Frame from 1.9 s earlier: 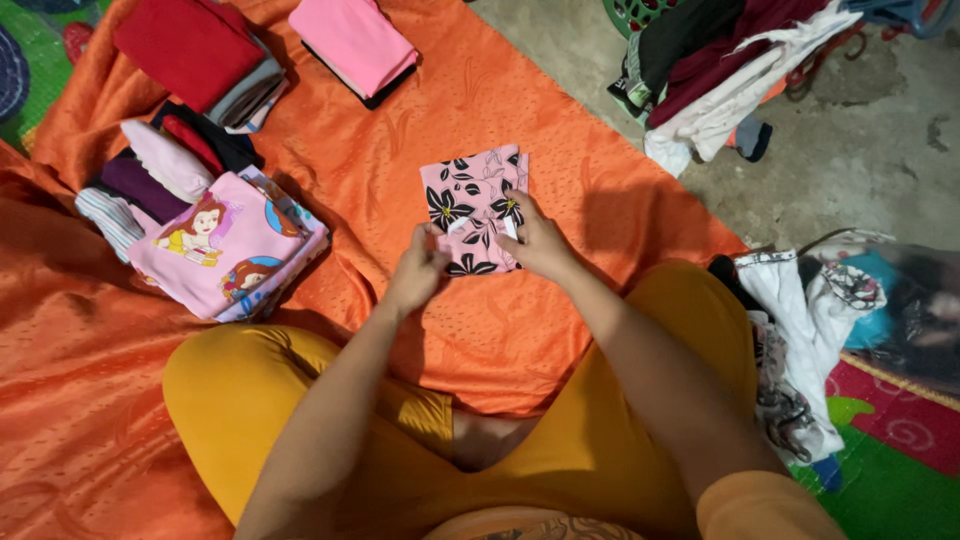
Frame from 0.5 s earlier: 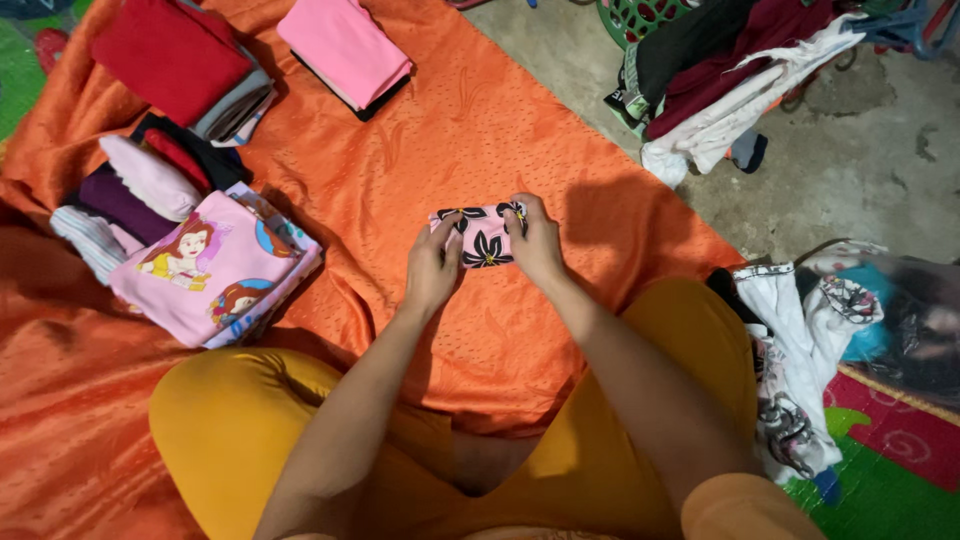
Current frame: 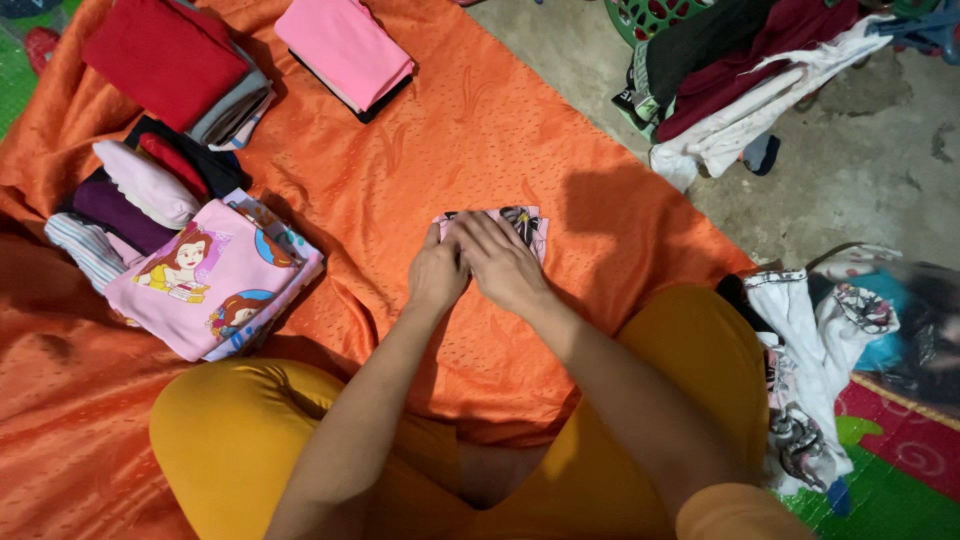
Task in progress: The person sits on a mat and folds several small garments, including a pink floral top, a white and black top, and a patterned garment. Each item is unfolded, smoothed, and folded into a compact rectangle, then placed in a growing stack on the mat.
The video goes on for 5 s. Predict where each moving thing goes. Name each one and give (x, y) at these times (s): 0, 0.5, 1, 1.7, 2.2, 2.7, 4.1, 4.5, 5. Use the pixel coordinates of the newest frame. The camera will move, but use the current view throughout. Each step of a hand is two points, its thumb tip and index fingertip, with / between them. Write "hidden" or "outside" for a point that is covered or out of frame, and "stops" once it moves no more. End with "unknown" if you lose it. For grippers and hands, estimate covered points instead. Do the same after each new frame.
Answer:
pink floral folded garment: (492, 233) (480, 245) (476, 216) (320, 181) (327, 197) stops
pink floral shorts: (783, 405) (783, 405) (783, 405) (783, 405) (783, 405) (783, 405) (839, 413) (665, 442) (551, 361)
white sock: hidden hidden hidden hidden hidden (816, 350) (794, 511) outside (562, 466)
left hand: (469, 253)/(464, 215) (458, 256)/(479, 226) (402, 205)/(349, 173) (477, 283)/(483, 253) (527, 259)/(532, 233) (756, 409)/(778, 375) (801, 395)/(804, 362) (635, 331)/(652, 297) (479, 285)/(480, 289)
right hand: (475, 257)/(459, 226) (492, 249)/(503, 215) (500, 219)/(495, 169) (368, 171)/(352, 154) (551, 271)/(535, 257) (749, 451)/(784, 387) (839, 384)/(864, 371) (694, 434)/(712, 412) (661, 355)/(657, 356)

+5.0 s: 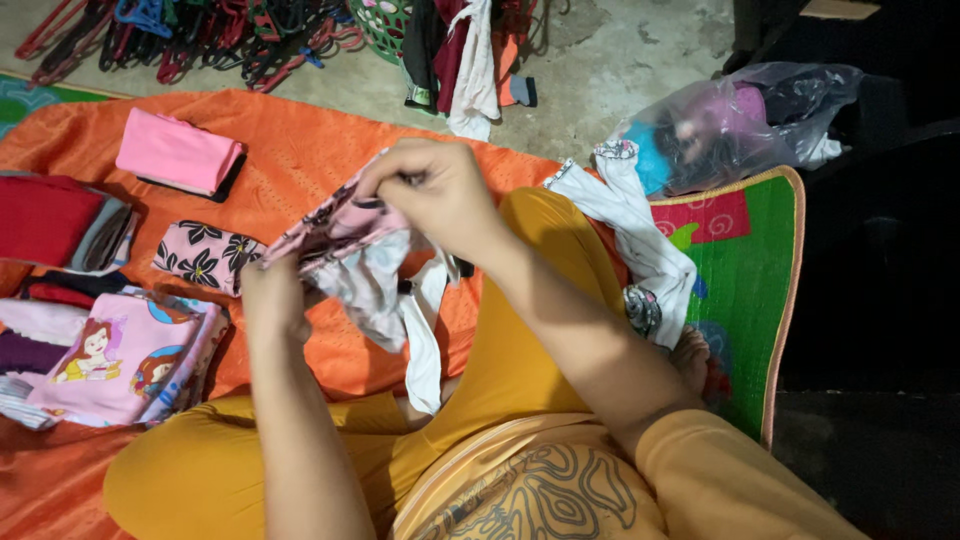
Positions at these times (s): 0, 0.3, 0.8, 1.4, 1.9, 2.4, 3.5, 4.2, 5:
pink floral shorts: (348, 247) (327, 228) (408, 282) (368, 230) (420, 214) (406, 223) (354, 280) (307, 313) (351, 264)
white sock: (425, 337) (425, 337) (425, 337) (422, 313) (618, 166) (603, 202) stops
black sock: (450, 270) (450, 270) hidden hidden (578, 207) (627, 243) stops
left hand: (300, 237)/(309, 244) (210, 225)/(253, 197) (380, 251)/(416, 267) (307, 205)/(349, 197) (356, 173)/(397, 170) (331, 200)/(380, 199) (371, 326)/(354, 253) (246, 270)/(295, 264) (289, 316)/(296, 311)
right hand: (380, 189)/(369, 186) (417, 202)/(402, 179) (401, 265)/(376, 247) (436, 241)/(432, 234) (619, 215)/(623, 209) (468, 179)/(454, 179) (400, 210)/(399, 217) (333, 273)/(330, 248) (381, 211)/(379, 212)

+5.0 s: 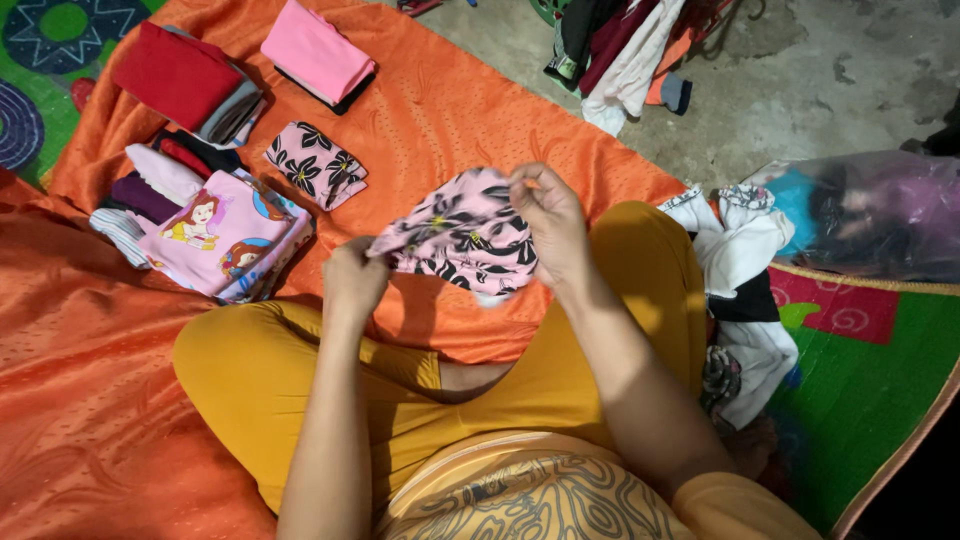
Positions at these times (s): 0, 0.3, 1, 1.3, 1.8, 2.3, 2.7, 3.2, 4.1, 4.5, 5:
pink floral shorts: (465, 233) (424, 244) (475, 277) (481, 279) (433, 261) (382, 218) (488, 250) (488, 156) (488, 140) (455, 256) (472, 191)
left hand: (386, 259)/(392, 256) (326, 221)/(361, 208) (437, 245)/(470, 230) (450, 258)/(483, 241) (355, 233)/(385, 223) (313, 187)/(389, 172) (426, 244)/(472, 196) (418, 193)/(437, 152) (394, 180)/(370, 162) (408, 218)/(372, 226) (406, 193)/(372, 173)
right hand: (513, 192)/(510, 192) (494, 217)/(490, 208) (457, 245)/(449, 224) (468, 240)/(463, 216) (483, 245)/(483, 219) (599, 152)/(612, 136) (510, 200)/(473, 185) (582, 143)/(552, 122) (590, 127)/(586, 111) (570, 164)/(572, 145) (569, 131)/(589, 124)

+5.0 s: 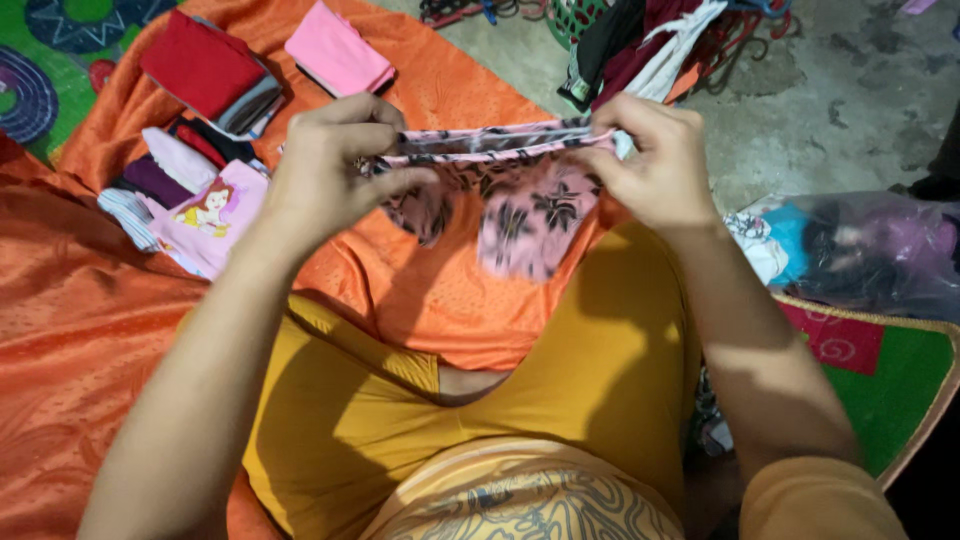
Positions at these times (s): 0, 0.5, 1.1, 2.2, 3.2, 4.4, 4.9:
pink floral shorts: (487, 192) (470, 256) (508, 154) (440, 241) (463, 118) (460, 181) (460, 192)
left hand: (424, 189)/(392, 168) (416, 202)/(379, 207) (476, 172)/(494, 122) (399, 234)/(447, 176) (361, 128)/(408, 68) (418, 239)/(439, 237) (427, 130)/(438, 125)
right hand: (584, 142)/(604, 137) (576, 192)/(579, 180) (584, 160)/(584, 148) (529, 192)/(497, 157) (542, 124)/(535, 109) (519, 234)/(503, 234) (472, 229)/(459, 220)

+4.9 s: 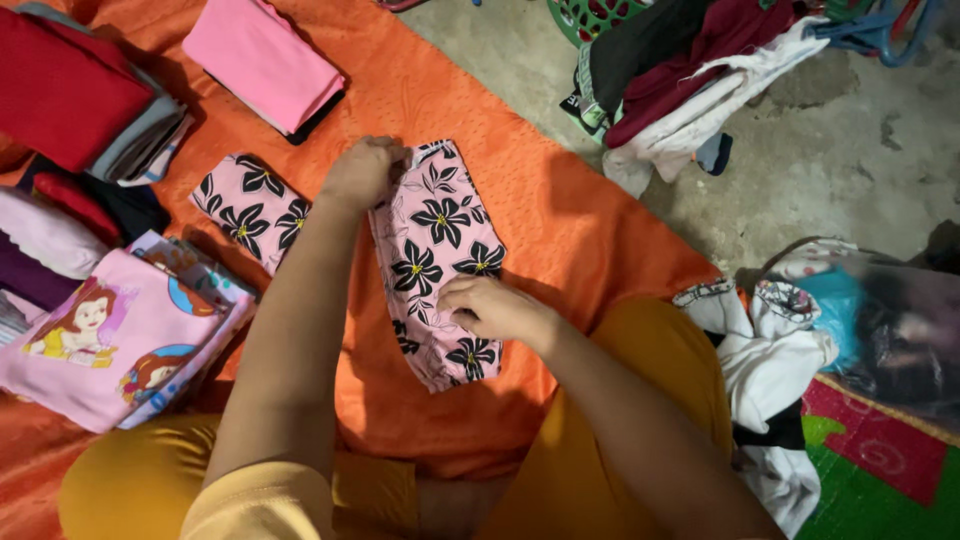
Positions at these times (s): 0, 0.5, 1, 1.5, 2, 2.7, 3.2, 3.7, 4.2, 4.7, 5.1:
pink floral folded garment: (252, 208) (252, 208) (252, 208) (252, 208) (252, 208) (252, 208) (252, 208) (252, 208) (264, 209) (425, 192) (427, 189)
pink floral shorts: (438, 262) (435, 261) (445, 266) (443, 264) (437, 257) (424, 227) (426, 224) (428, 230) (428, 233) (416, 264) (413, 262)
left hand: (390, 171)/(405, 163) (360, 168)/(365, 154) (438, 164)/(434, 147) (447, 132)/(450, 119) (393, 225)/(411, 200) (418, 299)/(386, 255) (396, 291)/(406, 243) (313, 234)/(301, 229) (275, 223)/(260, 184) (451, 204)/(407, 184) (452, 196)/(417, 167)
right hand: (456, 319)/(440, 310) (452, 320)/(440, 311) (450, 318)/(441, 310) (452, 319)/(444, 309) (518, 350)/(452, 345) (464, 263)/(462, 251) (475, 246)/(477, 220) (471, 259)/(464, 255) (469, 265)/(456, 251) (476, 263)/(467, 250) (473, 266)/(469, 257)

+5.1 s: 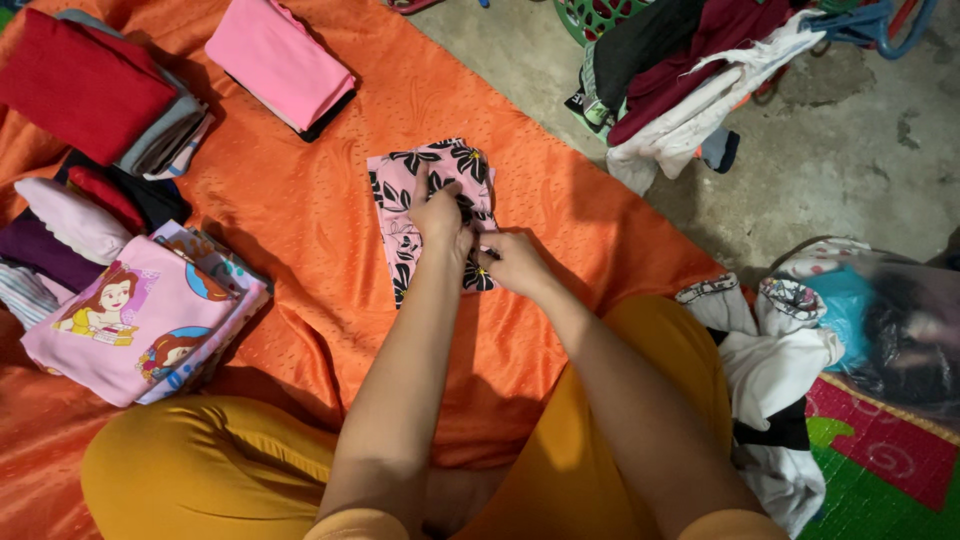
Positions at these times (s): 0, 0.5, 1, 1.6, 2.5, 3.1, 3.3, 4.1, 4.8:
pink floral shorts: (420, 252) (417, 255) (446, 256) (435, 257) (446, 242) (445, 240) (450, 237) (129, 323) (112, 335)
left hand: (459, 187)/(426, 159) (448, 199)/(416, 172) (419, 221)/(407, 197) (413, 303)/(416, 283) (417, 245)/(407, 220) (425, 239)/(404, 206) (423, 244)/(430, 217) (66, 368)/(46, 338) (60, 381)/(32, 341)
right hand: (479, 257)/(475, 248) (478, 257)/(474, 249) (481, 262)/(470, 239) (495, 282)/(462, 263) (476, 189)/(477, 170) (464, 218)/(472, 183) (476, 219)/(486, 186) (182, 274)/(189, 212) (113, 302)/(96, 263)

